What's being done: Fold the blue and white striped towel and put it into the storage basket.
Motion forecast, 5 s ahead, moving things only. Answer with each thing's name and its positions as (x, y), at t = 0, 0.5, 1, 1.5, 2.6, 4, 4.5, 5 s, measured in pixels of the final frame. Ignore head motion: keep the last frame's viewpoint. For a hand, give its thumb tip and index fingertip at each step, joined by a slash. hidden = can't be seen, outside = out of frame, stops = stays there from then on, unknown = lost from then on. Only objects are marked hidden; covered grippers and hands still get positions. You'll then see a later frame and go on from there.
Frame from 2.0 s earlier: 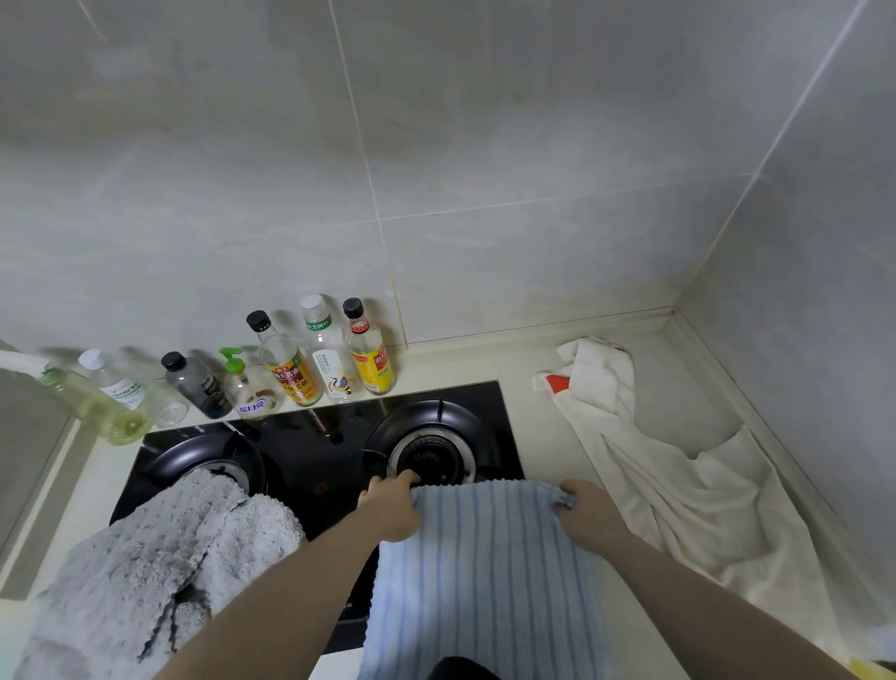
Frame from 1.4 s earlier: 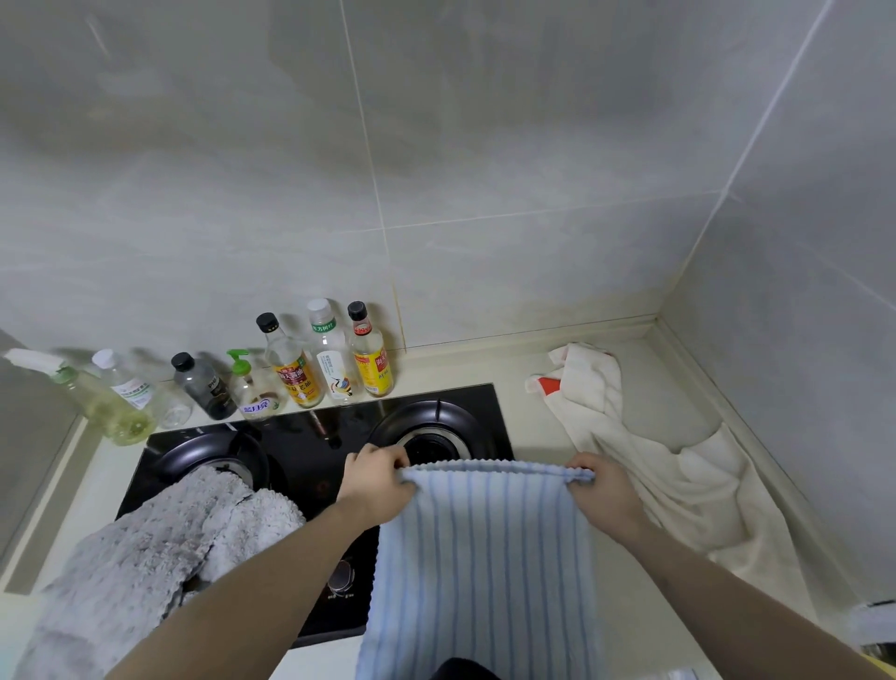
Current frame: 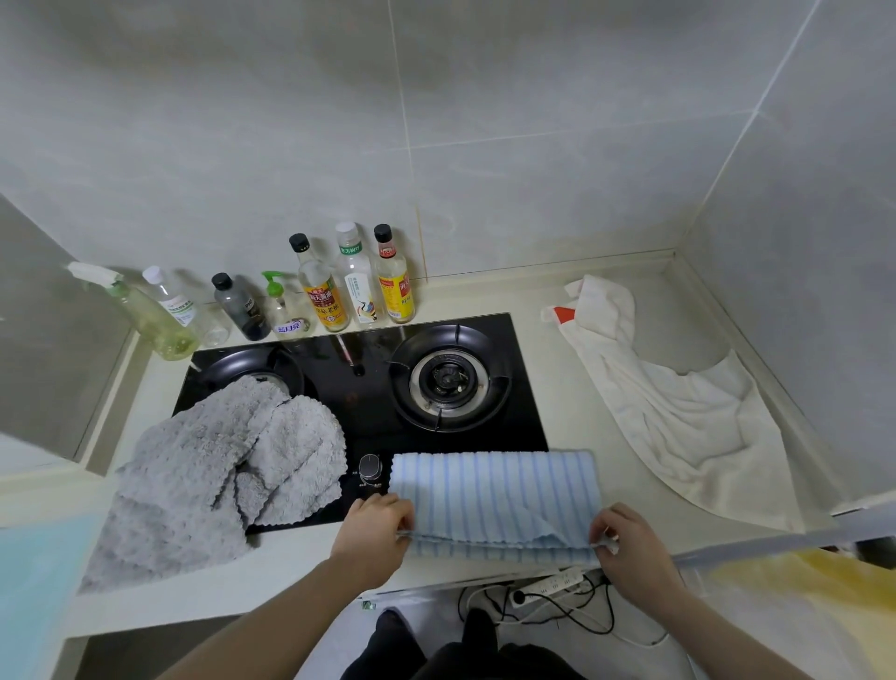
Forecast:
blue and white striped towel: (497, 505) (494, 505) (494, 509) (495, 510) (508, 522) (490, 523) (477, 526) (478, 525)
left hand: (407, 533)/(413, 529) (456, 555)/(483, 514) (455, 576)/(481, 515) (461, 578)/(480, 522) (469, 574)/(487, 537) (467, 525)/(470, 492) (426, 494)/(423, 487) (455, 550)/(461, 508)
right hand: (609, 556)/(594, 546) (584, 521)/(603, 498) (572, 503)/(602, 501) (577, 508)/(601, 502) (595, 529)/(587, 514) (522, 537)/(507, 504) (525, 542)/(513, 495) (510, 551)/(490, 517)

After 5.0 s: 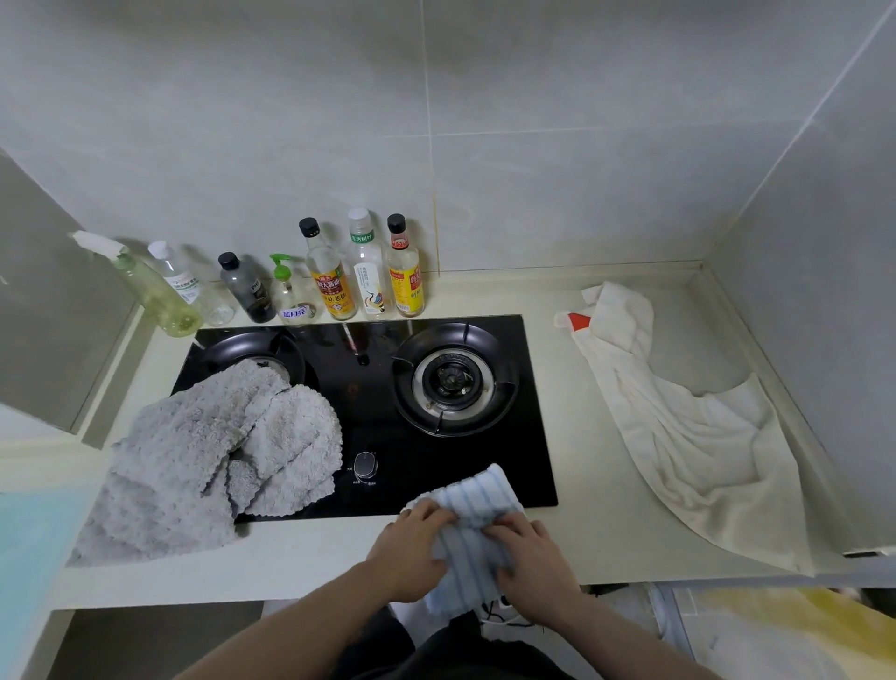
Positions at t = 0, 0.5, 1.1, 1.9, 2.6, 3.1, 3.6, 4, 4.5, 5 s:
blue and white striped towel: (470, 536) (470, 540) (471, 547) (479, 507) (481, 513) (474, 525) (470, 531) (465, 539) (367, 571) outside
left hand: (444, 560)/(455, 516) (439, 504)/(423, 472) (444, 522)/(435, 514) (441, 529)/(453, 517) (450, 537)/(449, 471) (444, 526)/(440, 512) (438, 532)/(427, 518) (428, 538)/(422, 531) (323, 592)/(319, 577) outside
right hand: (501, 565)/(483, 528) (499, 507)/(499, 493) (488, 505)/(487, 499) (516, 519)/(511, 505) (502, 541)/(512, 480) (507, 533)/(504, 505) (500, 533)/(501, 499) (501, 534)/(501, 511) (409, 557)/(408, 527) outside

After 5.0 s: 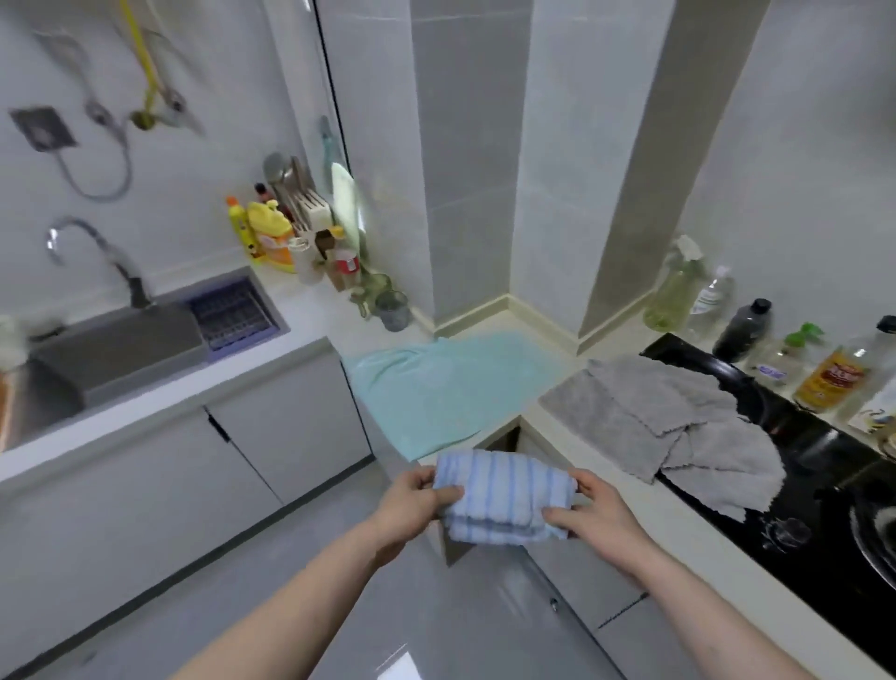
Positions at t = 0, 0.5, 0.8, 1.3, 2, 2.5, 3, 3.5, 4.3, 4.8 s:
blue and white striped towel: (504, 496) (164, 513) (6, 523) outside outside outside outside outside outside outside
left hand: (460, 498)/(463, 488) (143, 531)/(164, 523) outside outside outside outside outside outside outside outside
right hand: (547, 514)/(549, 482) (251, 502)/(259, 470) (104, 503)/(103, 474) outside outside outside outside outside outside outside

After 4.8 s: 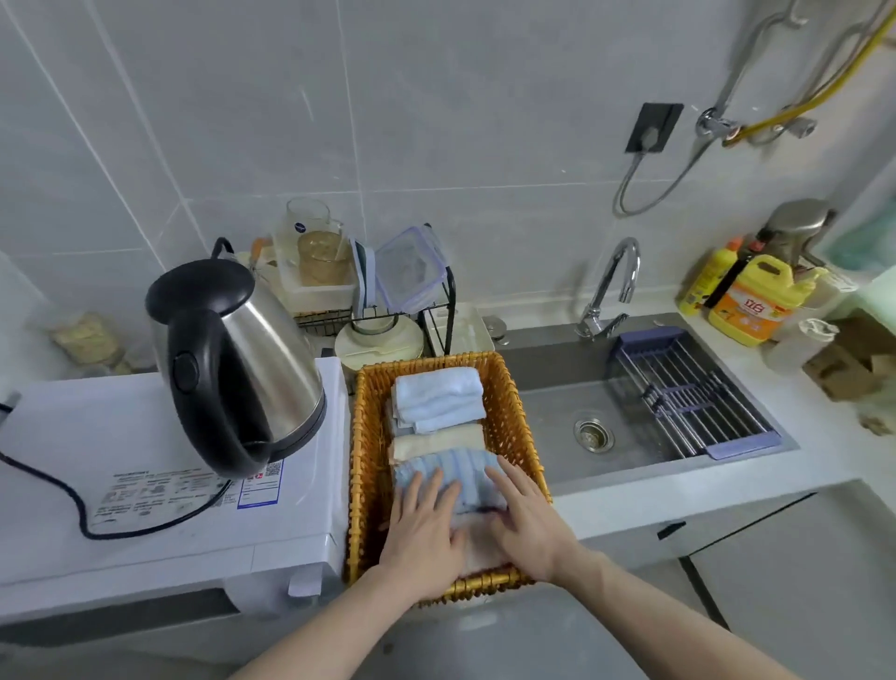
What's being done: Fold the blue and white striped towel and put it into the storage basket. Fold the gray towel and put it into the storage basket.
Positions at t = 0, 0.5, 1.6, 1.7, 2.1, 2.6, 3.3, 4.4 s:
blue and white striped towel: (451, 480) (514, 526) hidden hidden hidden hidden hidden hidden
left hand: (462, 517)/(455, 472) (698, 533)/(695, 481) unknown
right hand: (497, 512)/(490, 463) (760, 603)/(771, 528) unknown

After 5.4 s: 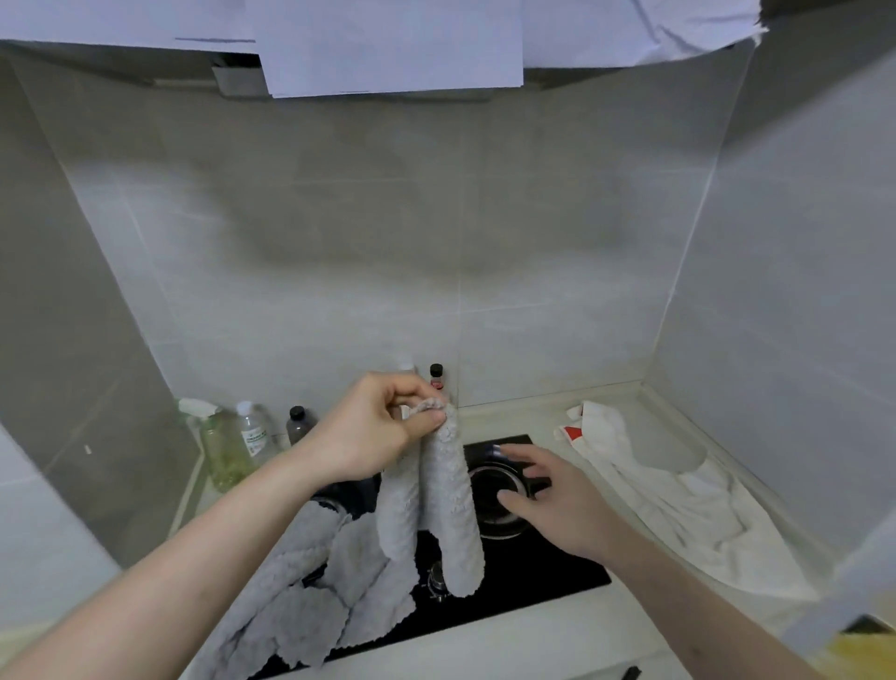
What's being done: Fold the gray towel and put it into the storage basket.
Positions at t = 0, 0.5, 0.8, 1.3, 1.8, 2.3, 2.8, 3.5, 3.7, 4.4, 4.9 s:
gray textured towel: (434, 491) (481, 528) (497, 535) (541, 500) (575, 492) (583, 597) (574, 592) (566, 587) (567, 587) (574, 580) (548, 591)
left hand: (441, 413)/(447, 412) (455, 413)/(463, 415) (462, 458)/(468, 460) (489, 423)/(491, 429) (525, 484)/(518, 493) (544, 641)/(533, 649) (510, 582)/(512, 583) (497, 569)/(490, 546) (524, 603)/(524, 566) (533, 635)/(525, 585) (525, 641)/(524, 603)
right hand: (502, 491)/(499, 450) (499, 506)/(512, 518) (573, 536)/(583, 553) (619, 462)/(621, 473) (667, 493)/(671, 496) (679, 627)/(679, 623) (637, 557)/(632, 547) (616, 538)/(617, 524) (622, 569)/(638, 553) (618, 544)/(623, 549) (555, 559)/(547, 549)

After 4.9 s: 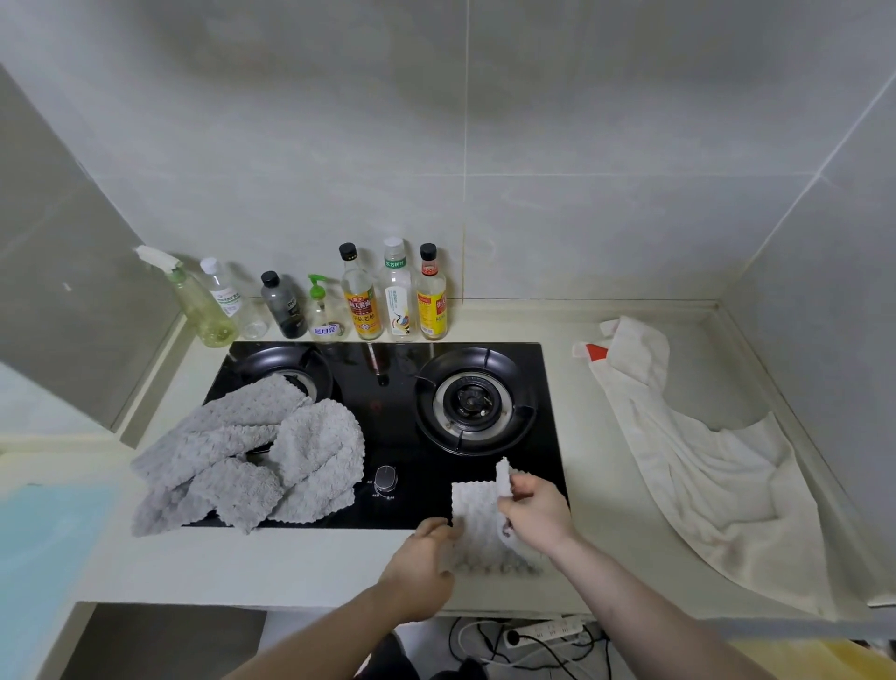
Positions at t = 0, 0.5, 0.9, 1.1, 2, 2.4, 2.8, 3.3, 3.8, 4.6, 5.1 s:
gray textured towel: (493, 523) (487, 519) (490, 521) (493, 522) (497, 521) (501, 518) (503, 529) (497, 531) (500, 532) (306, 572) outside
left hand: (440, 573)/(458, 532) (424, 579)/(448, 538) (449, 600)/(474, 553) (463, 549)/(472, 524) (465, 499)/(473, 499) (466, 520)/(478, 510) (458, 543)/(479, 530) (476, 528)/(467, 536) (476, 543)/(467, 536) (256, 598)/(251, 593) outside
right hand: (500, 502)/(497, 488) (485, 526)/(475, 502) (504, 573)/(497, 560) (525, 540)/(519, 525) (523, 508)/(518, 494) (531, 524)/(525, 509) (537, 549)/(530, 539) (523, 539)/(526, 544) (523, 541)/(543, 532) (334, 557)/(348, 520) outside

